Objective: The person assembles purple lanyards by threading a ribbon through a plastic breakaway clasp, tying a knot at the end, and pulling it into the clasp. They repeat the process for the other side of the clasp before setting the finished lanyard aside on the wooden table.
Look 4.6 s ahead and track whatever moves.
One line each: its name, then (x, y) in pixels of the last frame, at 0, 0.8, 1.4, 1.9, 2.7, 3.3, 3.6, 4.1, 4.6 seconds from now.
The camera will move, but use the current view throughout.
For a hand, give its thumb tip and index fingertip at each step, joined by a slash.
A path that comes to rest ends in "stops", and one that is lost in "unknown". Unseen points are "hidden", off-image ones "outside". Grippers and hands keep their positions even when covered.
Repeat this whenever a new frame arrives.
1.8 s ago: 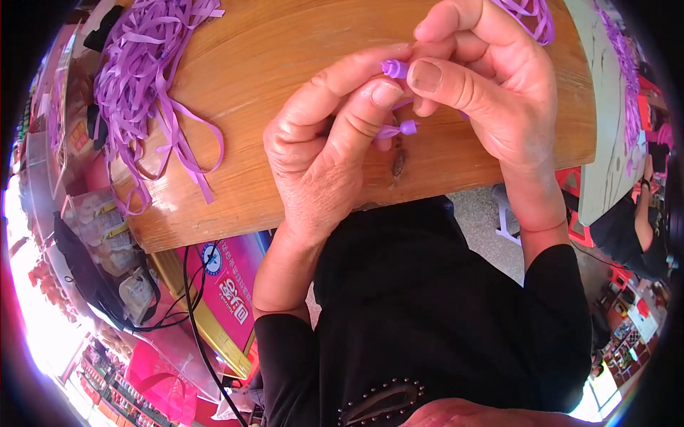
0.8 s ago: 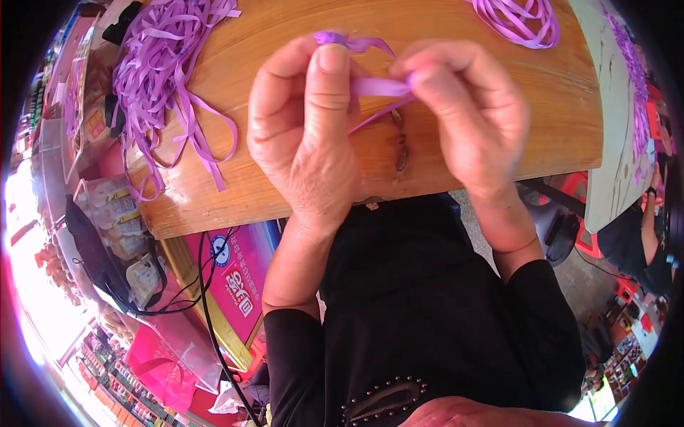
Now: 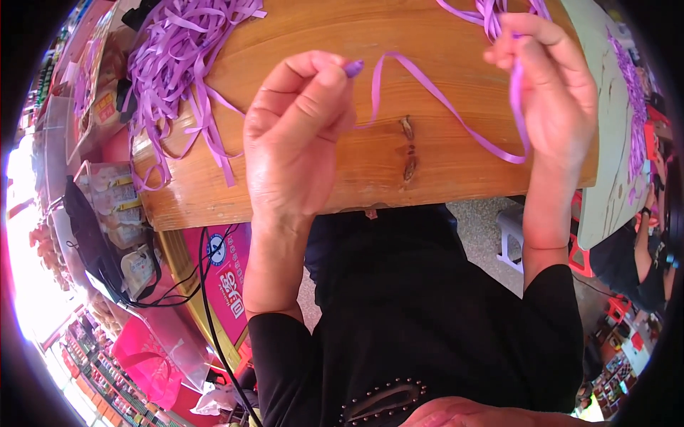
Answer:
purple ribbon lanyard with clasp: (444, 101) (441, 77) (448, 81) (450, 82) (448, 84) (444, 85) (448, 92) (454, 97) (446, 97)
left hand: (322, 73)/(335, 56) (411, 90)/(405, 64) (420, 88)/(425, 72) (424, 91)/(424, 73) (423, 90)/(425, 75) (427, 94)/(424, 79) (432, 102)/(426, 83) (443, 106)/(436, 92) (438, 109)/(443, 80)
right hand: (529, 46)/(503, 14) (457, 88)/(455, 54) (457, 93)/(459, 68) (459, 86)/(459, 65) (457, 93)/(457, 72) (455, 96)/(454, 76) (455, 97)/(456, 79) (460, 106)/(461, 84) (457, 106)/(457, 82)

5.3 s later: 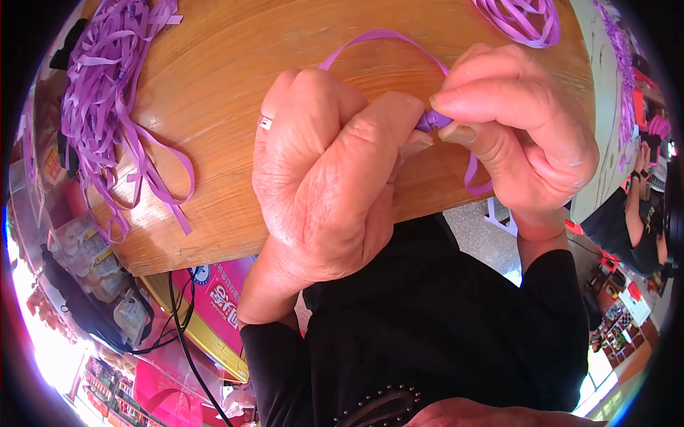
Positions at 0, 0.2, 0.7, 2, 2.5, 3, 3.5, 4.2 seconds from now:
purple ribbon lanyard with clasp: (433, 120) (424, 128) (423, 109) (409, 112) (416, 122) (426, 137) (405, 92) (406, 97)
left hand: (414, 130)/(400, 100) (412, 142)/(400, 109) (408, 116)/(416, 108) (388, 125)/(402, 105) (391, 130)/(390, 111) (393, 152)/(407, 126) (393, 101)/(392, 90) (386, 115)/(388, 87)
right hand: (439, 137)/(444, 101) (434, 142)/(433, 106) (429, 126)/(421, 82) (414, 135)/(404, 86) (416, 143)/(415, 94) (421, 150)/(437, 147) (415, 111)/(398, 111) (421, 116)/(402, 59)

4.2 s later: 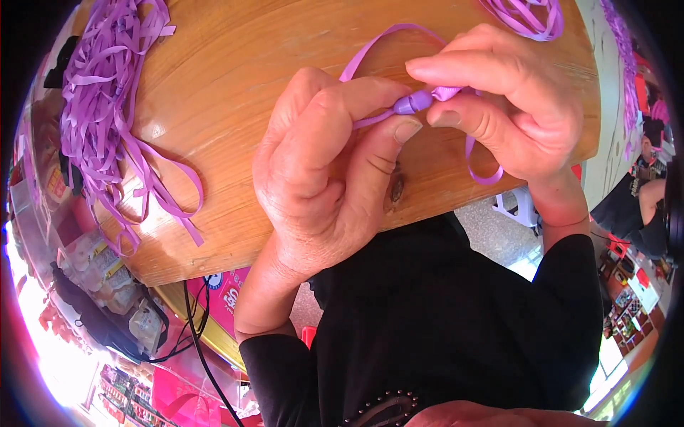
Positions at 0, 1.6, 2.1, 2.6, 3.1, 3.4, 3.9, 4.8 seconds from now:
purple ribbon lanyard with clasp: (414, 102) (425, 101) (425, 99) (427, 114) (452, 163) (454, 180) (436, 120) (428, 63)
left hand: (394, 120)/(395, 93) (401, 114)/(403, 88) (415, 118)/(419, 102) (416, 123)/(419, 111) (457, 195)/(435, 145) (455, 206)/(435, 160) (437, 133)/(417, 109) (357, 103)/(382, 77)
right hand: (429, 121)/(408, 63) (432, 106)/(438, 67) (439, 105)/(471, 43) (436, 120)/(446, 81) (455, 195)/(457, 149) (459, 209)/(457, 177) (478, 155)/(451, 112) outside

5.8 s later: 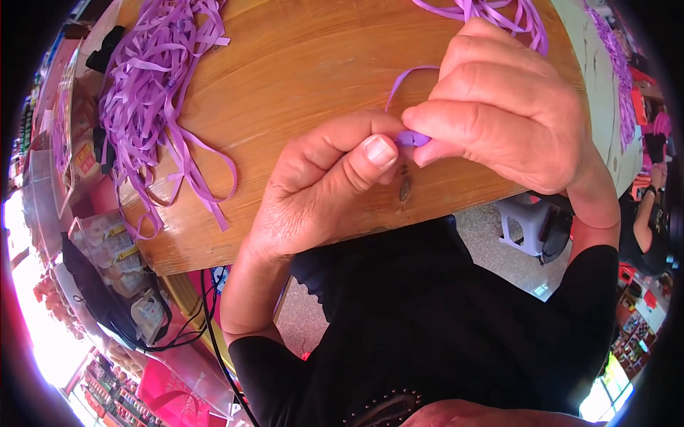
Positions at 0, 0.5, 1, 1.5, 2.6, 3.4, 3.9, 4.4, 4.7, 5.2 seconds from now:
purple ribbon lanyard with clasp: (413, 138) (427, 151) (447, 205) (421, 168) (456, 122) outside hidden hidden hidden hidden
purple ribbon lanyard with clasp: hidden hidden hidden hidden hidden hidden hidden outside (388, 22) (343, 12)
left hand: (397, 143)/(417, 153) (425, 168)/(423, 161) (454, 228)/(437, 198) (429, 191)/(410, 160) (433, 147)/(440, 132) (437, 109)/(433, 79) (451, 122)/(450, 99) (455, 125)/(456, 108) (312, 15)/outside (295, 14)/(317, 17)
right hand: (431, 168)/(426, 116) (447, 187)/(438, 132) (451, 236)/(460, 195) (418, 182)/(439, 198) (494, 139)/(488, 95) unknown

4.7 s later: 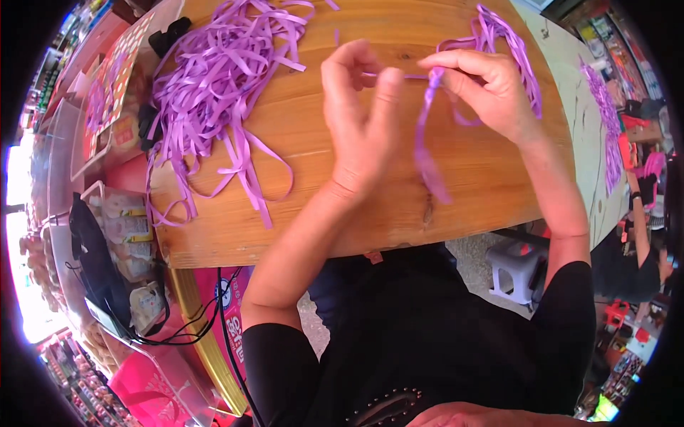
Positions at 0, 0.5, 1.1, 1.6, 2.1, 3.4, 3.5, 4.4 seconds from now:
bundle of looped purple lanyards: (504, 53) (504, 53) (504, 53) (504, 53) (504, 53) (603, 145) (603, 146) (600, 141)
purple ribbon lanyard with clasp: (433, 85) (404, 72) (411, 102) (404, 68) (386, 49) (380, 75) (380, 74) (395, 39)
left hand: (394, 71)/(386, 56) (374, 65)/(385, 71) (410, 105)/(409, 74) (391, 90)/(393, 66) (399, 113)/(400, 115) (382, 122)/(383, 123) (381, 122)/(382, 123) (424, 111)/(426, 108)
right hand: (444, 72)/(428, 64) (447, 74)/(434, 66) (442, 134)/(435, 119) (453, 106)/(452, 96) (451, 100)/(456, 68) (575, 124)/(579, 123) (574, 123)/(578, 124) (445, 109)/(434, 80)

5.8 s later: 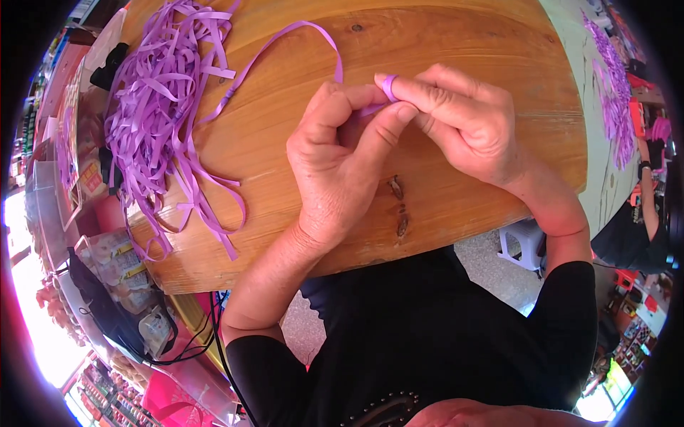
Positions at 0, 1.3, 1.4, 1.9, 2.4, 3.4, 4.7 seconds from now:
purple ribbon lanyard with clasp: (305, 23) (350, 64) (352, 64) (354, 66) (350, 52) (350, 41) (349, 47)
left hand: (398, 110)/(390, 100) (397, 111)/(398, 107) (397, 110)/(395, 106) (398, 106)/(394, 99) (403, 120)/(405, 103) (407, 127)/(410, 107) (403, 127)/(405, 118)
right hand: (405, 108)/(384, 78) (420, 102)/(410, 69) (418, 102)/(412, 71) (421, 106)/(417, 94) (429, 101)/(420, 93) (440, 117)/(437, 106) (430, 132)/(419, 96)

